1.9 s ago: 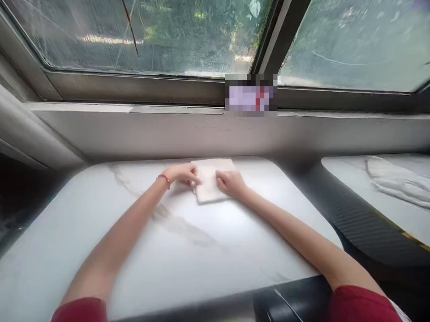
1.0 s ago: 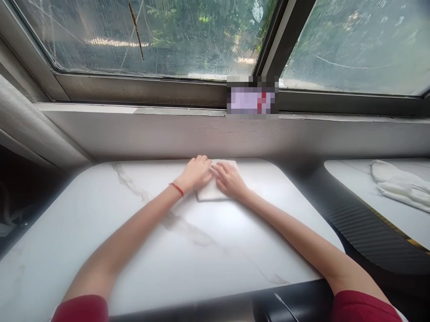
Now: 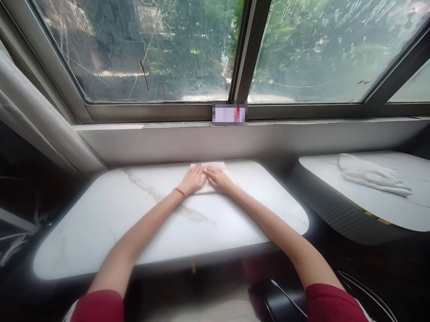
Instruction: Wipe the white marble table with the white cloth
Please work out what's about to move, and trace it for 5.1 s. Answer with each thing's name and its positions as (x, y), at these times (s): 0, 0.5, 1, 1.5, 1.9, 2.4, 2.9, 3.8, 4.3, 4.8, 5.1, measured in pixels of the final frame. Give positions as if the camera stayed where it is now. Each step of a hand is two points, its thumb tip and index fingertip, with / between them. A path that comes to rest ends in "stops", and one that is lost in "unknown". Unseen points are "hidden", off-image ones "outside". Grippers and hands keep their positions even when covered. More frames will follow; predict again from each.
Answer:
folded white cloth: (208, 177) (247, 204) (263, 183) (245, 167) (242, 184) (236, 207) (214, 171) (206, 219) (167, 189) (150, 177) (149, 176)
left hand: (205, 177)/(203, 167) (247, 204)/(240, 188) (262, 184)/(256, 172) (244, 167)/(240, 159) (242, 186)/(238, 175) (235, 214)/(227, 195) (212, 173)/(206, 165) (201, 230)/(197, 209) (162, 193)/(159, 182) (144, 180)/(141, 172) (144, 180)/(141, 172)
right hand: (208, 177)/(202, 171) (251, 204)/(240, 195) (265, 183)/(255, 177) (246, 166)/(239, 162) (246, 184)/(238, 178) (237, 210)/(225, 195) (213, 170)/(207, 166) (204, 228)/(196, 208) (163, 194)/(160, 183) (146, 179)/(142, 173) (146, 178)/(143, 174)

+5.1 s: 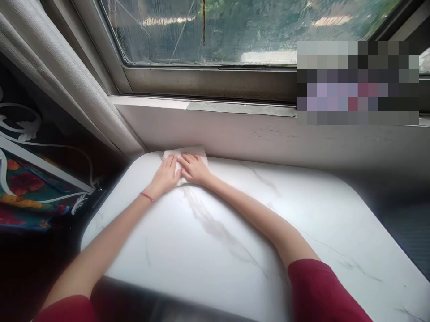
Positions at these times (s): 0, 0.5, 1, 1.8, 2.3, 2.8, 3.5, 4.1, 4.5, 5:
folded white cloth: (185, 165) (185, 171) (136, 245) (153, 170) (158, 167) (178, 246) (191, 162) (193, 163) (201, 184) (234, 245)
left hand: (180, 170)/(177, 158) (178, 178)/(177, 165) (124, 257)/(128, 235) (141, 172)/(145, 163) (150, 168)/(150, 161) (170, 250)/(168, 225) (187, 164)/(182, 154) (189, 163)/(185, 154) (196, 188)/(190, 172) (229, 251)/(224, 219)
right hand: (182, 169)/(179, 161) (181, 178)/(179, 167) (124, 260)/(125, 235) (145, 175)/(146, 165) (154, 171)/(152, 162) (174, 265)/(167, 235) (191, 167)/(185, 158) (193, 168)/(186, 158) (199, 194)/(194, 179) (231, 263)/(222, 229)

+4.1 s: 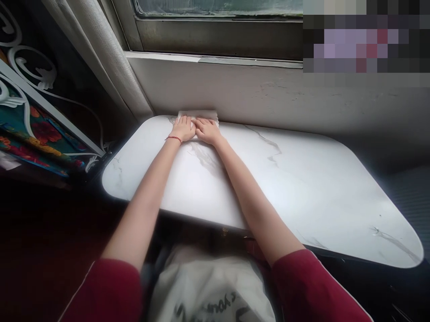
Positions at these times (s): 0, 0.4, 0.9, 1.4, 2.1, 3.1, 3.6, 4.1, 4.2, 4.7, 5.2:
folded white cloth: (198, 125) (205, 141) (233, 184) (245, 130) (263, 153) (277, 138) (288, 137) (332, 191) (353, 213) (345, 186) (297, 140)
left hand: (194, 124)/(190, 118) (200, 144)/(195, 132) (228, 189)/(225, 166) (246, 132)/(240, 121) (265, 157)/(258, 140) (278, 144)/(272, 129) (289, 142)/(281, 128) (346, 204)/(330, 175) (362, 241)/(349, 199) (347, 204)/(345, 176) (298, 152)/(294, 134)
right hand: (198, 128)/(191, 121) (203, 148)/(198, 137) (230, 195)/(223, 171) (246, 135)/(239, 125) (269, 162)/(259, 145) (280, 145)/(271, 133) (293, 142)/(282, 134) (347, 205)/(330, 186) (372, 231)/(348, 207) (361, 191)/(346, 180) (306, 143)/(299, 136)

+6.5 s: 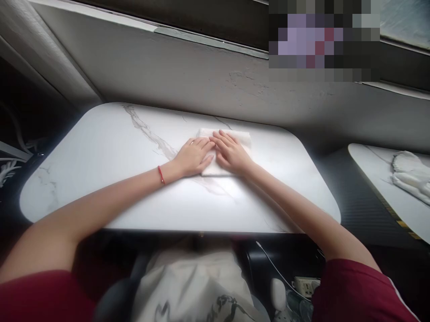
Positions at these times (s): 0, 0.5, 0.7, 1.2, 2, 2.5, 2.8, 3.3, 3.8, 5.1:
folded white cloth: (223, 151) (197, 125) (196, 125) (194, 140) (150, 154) (140, 125) (130, 119) (123, 118) (112, 175) (167, 120)
left hand: (212, 156)/(214, 146) (183, 131)/(186, 121) (183, 131)/(185, 121) (193, 138)/(180, 120) (154, 160)/(141, 144) (136, 124)/(137, 114) (126, 116)/(128, 109) (117, 114)/(119, 108) (96, 175)/(97, 157) (167, 117)/(165, 117)
right hand: (216, 153)/(208, 140) (190, 121)/(182, 115) (190, 122)/(182, 115) (188, 144)/(178, 134) (139, 164)/(129, 151) (119, 137)/(126, 113) (109, 129)/(114, 109) (109, 126)/(108, 110) (94, 191)/(91, 162) (161, 132)/(155, 117)

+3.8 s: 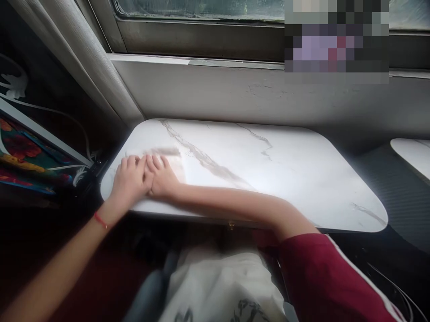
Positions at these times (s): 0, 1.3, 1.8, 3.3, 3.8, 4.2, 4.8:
folded white cloth: (156, 172) (195, 127) (206, 150) (235, 129) (237, 132) (249, 144) (287, 182)
left hand: (147, 170)/(146, 158) (196, 124)/(193, 124) (211, 152)/(203, 147) (231, 115)/(228, 116) (229, 121)/(231, 119) (242, 131)/(243, 131) (288, 188)/(284, 172)
right hand: (144, 184)/(142, 161) (190, 137)/(185, 125) (202, 168)/(197, 148) (229, 133)/(224, 128) (231, 136)/(226, 127) (240, 149)/(237, 139) (284, 198)/(279, 174)

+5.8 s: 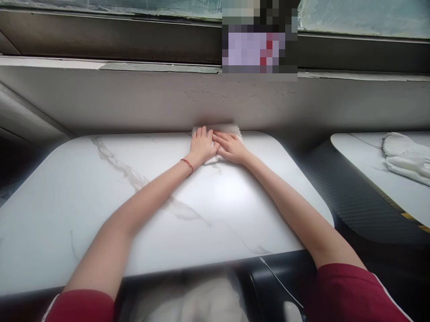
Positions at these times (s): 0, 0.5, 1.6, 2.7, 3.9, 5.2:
folded white cloth: (218, 143) (219, 143) (272, 172) (272, 158) (217, 142) (215, 220)
left hand: (214, 142)/(211, 134) (217, 144)/(211, 132) (276, 178)/(265, 157) (273, 163)/(265, 146) (213, 144)/(209, 134) (212, 226)/(205, 192)
right hand: (216, 148)/(208, 137) (220, 147)/(211, 138) (277, 178)/(263, 161) (275, 164)/(262, 150) (216, 144)/(208, 137) (215, 232)/(199, 211)

